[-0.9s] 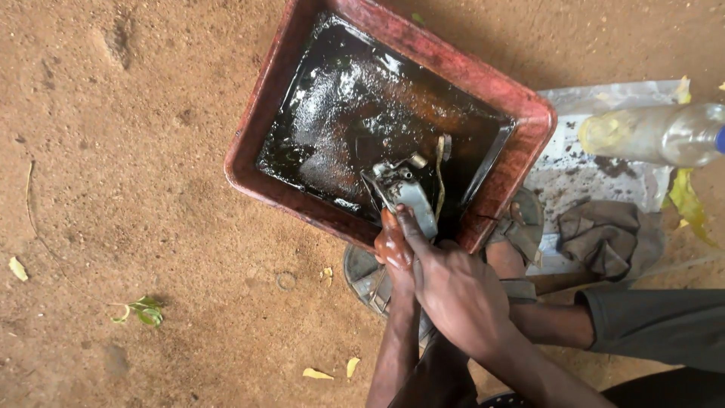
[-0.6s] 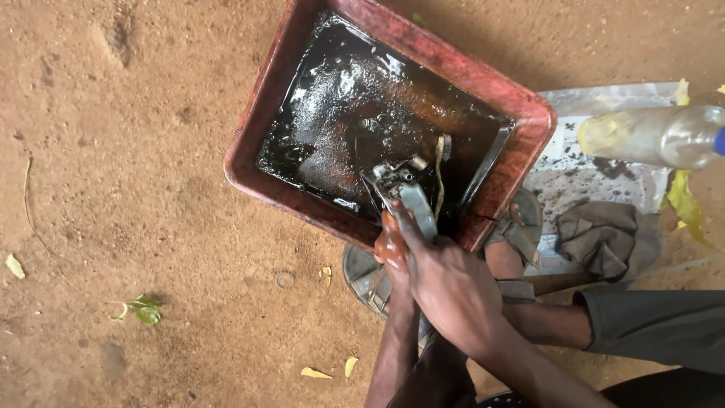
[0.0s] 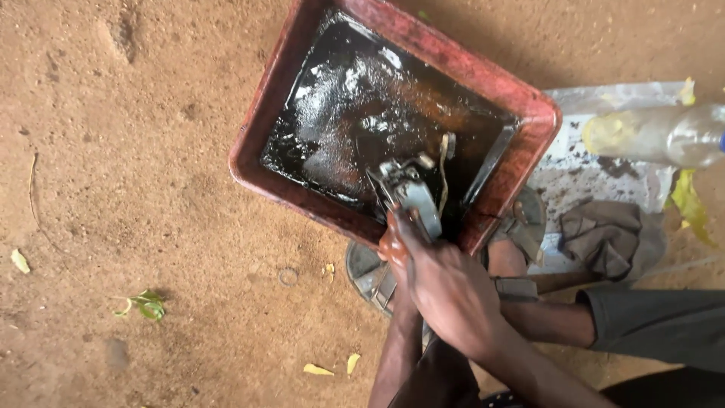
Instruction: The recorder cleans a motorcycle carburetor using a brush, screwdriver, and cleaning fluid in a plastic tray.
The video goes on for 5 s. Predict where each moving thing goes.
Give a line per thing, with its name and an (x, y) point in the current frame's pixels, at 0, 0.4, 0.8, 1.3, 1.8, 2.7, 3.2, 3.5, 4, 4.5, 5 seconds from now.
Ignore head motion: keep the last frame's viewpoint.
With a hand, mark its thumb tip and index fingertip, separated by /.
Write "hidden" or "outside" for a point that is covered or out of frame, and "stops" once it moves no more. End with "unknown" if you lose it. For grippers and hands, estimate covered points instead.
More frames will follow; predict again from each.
metal carburetor: (409, 196) (412, 207) (402, 207) (405, 212) (410, 207) (411, 208) (408, 211) (406, 207) (413, 218) stops
green-handled screwdriver: (393, 205) (455, 241) (422, 231) (397, 229) (398, 223) (401, 225) (398, 227) (397, 226) (409, 234) (406, 235) (401, 231)
left hand: (415, 235)/(415, 232) (416, 222)/(421, 224) (409, 225)/(412, 236) (405, 237)/(410, 236) (407, 235)/(409, 236) (410, 235)/(412, 238) (408, 230)/(405, 233) (407, 231)/(405, 235) (424, 245)/(416, 249) stops
right hand: (407, 263)/(398, 214) (461, 264)/(440, 213) (437, 269)/(422, 222) (437, 269)/(415, 231) (428, 257)/(411, 221) (435, 261)/(421, 219) (433, 284)/(423, 238) (430, 277)/(417, 233) (438, 295)/(418, 248) (436, 312)/(423, 251) (430, 301)/(419, 249)

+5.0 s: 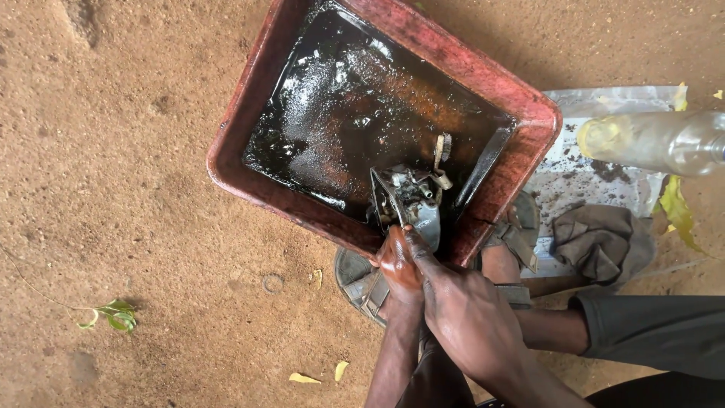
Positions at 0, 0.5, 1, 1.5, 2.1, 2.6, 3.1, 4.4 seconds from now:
metal carburetor: (410, 205) (399, 188) (382, 188) stops
green-handled screwdriver: (402, 222) (469, 242) (485, 227) (438, 186) (430, 189) (429, 189) (426, 199) (425, 195)
left hand: (413, 231)/(411, 239) (404, 205)/(413, 205) (422, 184)/(387, 202) (415, 184)/(392, 205) (429, 189)/(396, 206) (429, 190)/(394, 202) (419, 190)/(395, 202) (426, 187)/(391, 206)
right hand: (432, 295)/(420, 241) (462, 258)/(462, 207) (478, 238)/(464, 217) (452, 213)/(429, 169) (449, 229)/(432, 187) (443, 225)/(432, 187) (442, 243)/(425, 196) (446, 228)/(433, 199)

